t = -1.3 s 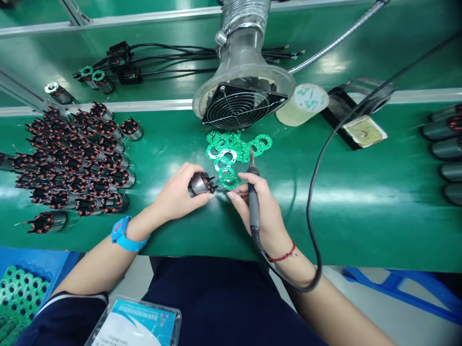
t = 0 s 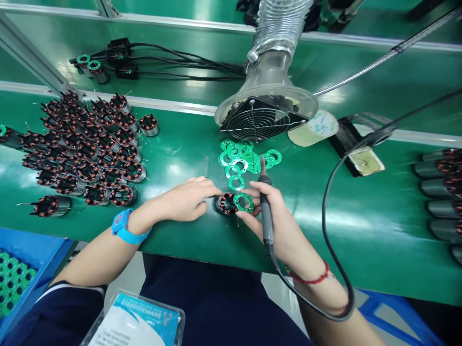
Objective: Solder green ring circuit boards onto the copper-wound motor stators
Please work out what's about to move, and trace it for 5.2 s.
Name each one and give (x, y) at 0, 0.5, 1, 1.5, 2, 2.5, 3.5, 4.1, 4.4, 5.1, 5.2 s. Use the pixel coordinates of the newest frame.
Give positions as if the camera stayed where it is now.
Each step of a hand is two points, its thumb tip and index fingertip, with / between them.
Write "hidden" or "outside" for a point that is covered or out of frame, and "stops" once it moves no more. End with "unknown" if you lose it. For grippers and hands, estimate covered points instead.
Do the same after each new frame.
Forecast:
soldering iron: (266, 210) (250, 206) (252, 214) (258, 216) (242, 209) (242, 207) (287, 224) (243, 201) (248, 201) (244, 211) (244, 216)
copper-wound motor stator: (224, 204) (227, 196) (231, 201) (229, 200) (219, 197) (220, 195) (220, 193) (223, 191) (224, 190) (222, 192) (221, 192)
green ring circuit board: (243, 203) (234, 196) (230, 200) (226, 197) (224, 196) (223, 192) (223, 191) (227, 189) (227, 187) (225, 189) (223, 189)
left hand: (205, 202)/(222, 200) (223, 205)/(231, 189) (233, 210)/(240, 199) (229, 207)/(239, 197) (208, 203)/(212, 195) (220, 187)/(216, 191) (209, 184)/(210, 187) (216, 187)/(213, 183) (213, 184)/(214, 190) (217, 186)/(217, 188) (216, 186)/(216, 188)
right hand: (238, 211)/(247, 184) (228, 205)/(232, 180) (238, 209)/(244, 187) (236, 209)/(245, 191) (230, 205)/(225, 183) (224, 201)/(226, 183) (258, 208)/(251, 192) (223, 199)/(230, 174) (228, 198)/(231, 174) (230, 200)/(225, 180) (229, 201)/(225, 182)

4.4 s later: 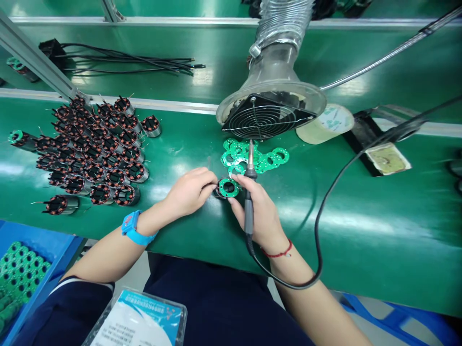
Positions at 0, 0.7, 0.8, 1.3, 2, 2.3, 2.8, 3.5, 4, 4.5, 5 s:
soldering iron: (249, 202) (244, 212) (244, 218) (247, 220) (301, 229) (285, 221) (244, 204) (235, 214) (258, 217) (297, 233) (289, 226)
green ring circuit board: (229, 187) (225, 190) (224, 190) (224, 190) (227, 189) (228, 187) (227, 187) (222, 195) (222, 192) stops
left hand: (213, 185)/(215, 190) (218, 186)/(217, 188) (217, 186)/(217, 188) (214, 182)/(214, 186) (210, 182)/(211, 185) (209, 182)/(210, 185) (211, 181)/(212, 184) (215, 191)/(214, 192) (211, 186)/(209, 192) (205, 187)/(203, 195) (206, 189)/(204, 196)
right hand: (229, 198)/(232, 175) (230, 201)/(224, 181) (230, 202)/(224, 182) (231, 200)/(224, 181) (260, 210)/(252, 199) (254, 206)/(259, 188) (226, 197)/(228, 172) (222, 205)/(215, 185) (235, 203)/(237, 183) (255, 215)/(248, 201) (256, 210)/(261, 190)

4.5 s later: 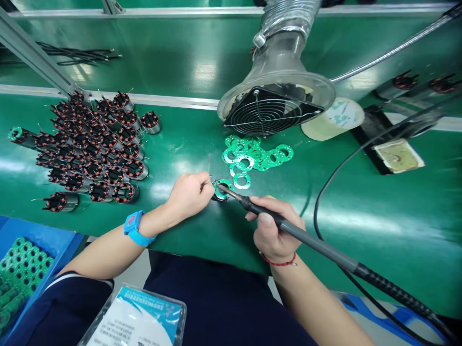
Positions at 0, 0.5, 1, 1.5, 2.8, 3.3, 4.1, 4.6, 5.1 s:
soldering iron: (300, 234) (292, 226) (253, 196) (249, 205) (343, 166) (392, 184) (389, 167) (383, 167) (387, 166)
copper-wound motor stator: (220, 191) (219, 191) (216, 189) (221, 190) (176, 130) (162, 114) (137, 85) stops
green ring circuit board: (222, 188) (221, 189) (221, 188) (224, 188) (174, 127) (160, 110) (134, 79) stops
copper-wound motor stator: (398, 86) (398, 86) (398, 86) (398, 86) (398, 86) (398, 86) (357, 38) (331, 51) (203, 70)
copper-wound motor stator: (437, 88) (437, 88) (437, 88) (437, 88) (437, 88) (437, 88) (437, 88) (437, 18) (224, 65)
left hand: (206, 185)/(204, 194) (207, 187)/(205, 194) (218, 197)/(218, 179) (223, 199)/(232, 182) (196, 128)/(188, 110) (215, 75)/(215, 50) (284, 74)/(296, 60) (295, 71)/(291, 71) (195, 94)/(193, 93)
right hand: (256, 214)/(249, 200) (257, 209)/(263, 189) (229, 194)/(239, 170) (231, 194)/(236, 175) (332, 147)/(330, 135) (387, 151)/(397, 129) (379, 145)/(386, 127) (380, 148)/(385, 128) (372, 148)/(392, 124)

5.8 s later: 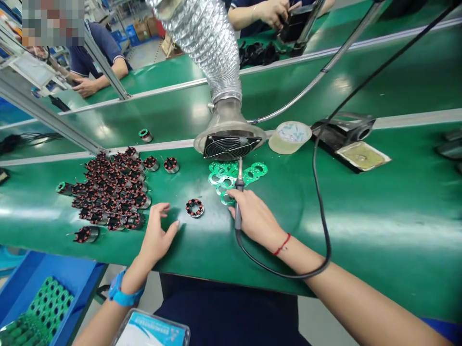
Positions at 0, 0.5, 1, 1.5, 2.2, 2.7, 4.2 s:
soldering iron: (239, 200) (246, 214) (291, 227) (293, 229) (298, 230) (262, 221) (284, 235)
copper-wound motor stator: (195, 208) (205, 208) (212, 199) (217, 200) stops
left hand: (178, 220)/(173, 204) (207, 218)/(209, 198) (215, 209)/(218, 192) (216, 207)/(223, 193) (214, 205)/(224, 196) (217, 211)/(217, 194) (214, 206)/(223, 196)
right hand: (233, 206)/(226, 195) (236, 210)/(227, 197) (259, 217)/(256, 213) (258, 216)/(256, 214) (262, 215)/(260, 211) (246, 215)/(241, 202) (256, 218)/(256, 211)

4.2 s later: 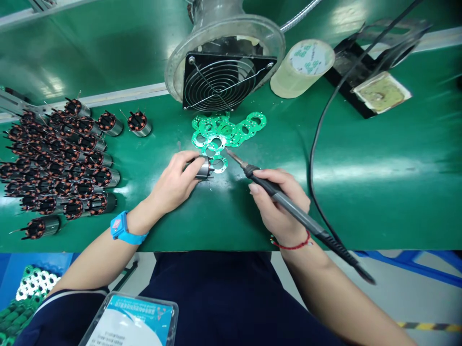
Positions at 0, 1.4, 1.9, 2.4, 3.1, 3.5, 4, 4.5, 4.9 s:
soldering iron: (285, 202) (249, 171) (215, 183) (210, 186) (228, 173) (220, 180) (232, 184) (235, 186) (215, 180)
copper-wound motor stator: (201, 168) (200, 176) (196, 184) (198, 185) (203, 178) (201, 175) (204, 179) (205, 176) (196, 176)
green ring circuit board: (218, 164) (219, 173) (200, 185) (206, 180) (215, 174) (208, 173) (207, 178) (207, 173) (202, 172)
left hand: (198, 174)/(208, 161) (203, 189)/(200, 157) (190, 172)/(188, 180) (182, 183)/(179, 190) (202, 187)/(210, 166) (199, 186)/(204, 168) (210, 185)/(218, 170) (213, 181)/(216, 161) (187, 184)/(189, 183)
right hand: (251, 185)/(251, 176) (226, 164)/(231, 145) (196, 181)/(193, 160) (195, 193)/(197, 166) (207, 180)/(209, 152) (200, 182)/(205, 156) (216, 183)/(217, 159) (216, 181)/(219, 162) (205, 182)/(192, 160)

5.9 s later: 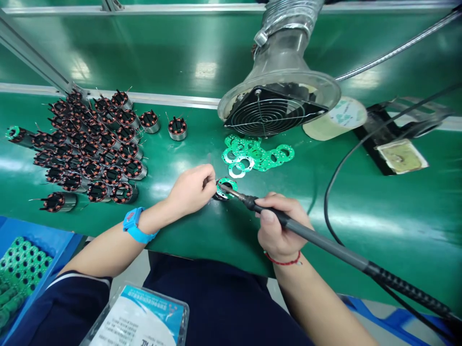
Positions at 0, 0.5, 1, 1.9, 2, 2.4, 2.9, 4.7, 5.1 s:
soldering iron: (307, 234) (260, 209) (254, 198) (291, 223) (294, 225) (304, 234) (243, 208) (310, 234) (311, 237)
right hand: (260, 213)/(252, 202) (238, 197)/(243, 170) (229, 195)/(239, 170) (258, 204)/(260, 185) unknown

